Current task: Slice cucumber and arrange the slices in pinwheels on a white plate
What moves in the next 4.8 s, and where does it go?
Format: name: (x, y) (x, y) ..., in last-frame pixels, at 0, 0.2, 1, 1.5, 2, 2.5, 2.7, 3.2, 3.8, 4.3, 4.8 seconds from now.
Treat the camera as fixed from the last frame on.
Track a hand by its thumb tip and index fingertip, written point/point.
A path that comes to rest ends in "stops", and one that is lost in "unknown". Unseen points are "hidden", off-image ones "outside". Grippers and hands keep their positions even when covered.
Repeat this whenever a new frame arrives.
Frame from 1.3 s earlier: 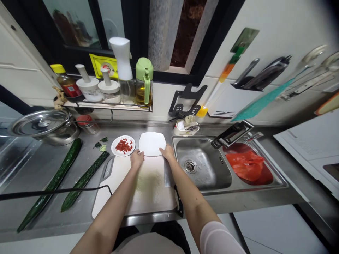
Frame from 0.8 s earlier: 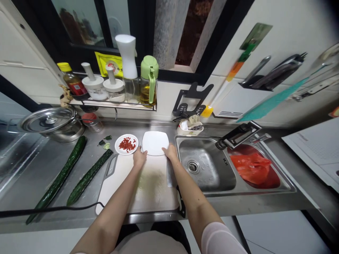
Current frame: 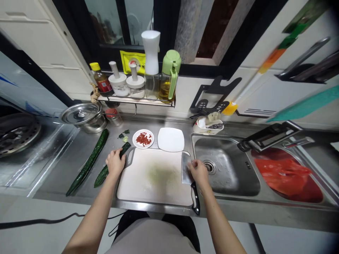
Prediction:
shorter cucumber with trimmed end: (111, 164) (110, 165) (128, 179) stops
kitchen knife with black handle: (190, 179) (190, 180) (194, 186) (172, 181) (164, 177) (160, 177) (160, 177) (157, 175) stops
left hand: (124, 155)/(122, 149) (121, 156)/(120, 148) (138, 176)/(142, 165) (142, 176)/(145, 166) (148, 173)/(152, 165) (147, 174)/(153, 168) stops
right hand: (189, 162)/(192, 162) (188, 178)/(194, 174) (190, 184)/(194, 180) (174, 183)/(172, 180) (166, 182)/(165, 180) (163, 185)/(160, 182) (162, 187)/(159, 183) (160, 188)/(158, 181) (160, 185)/(157, 179) stops

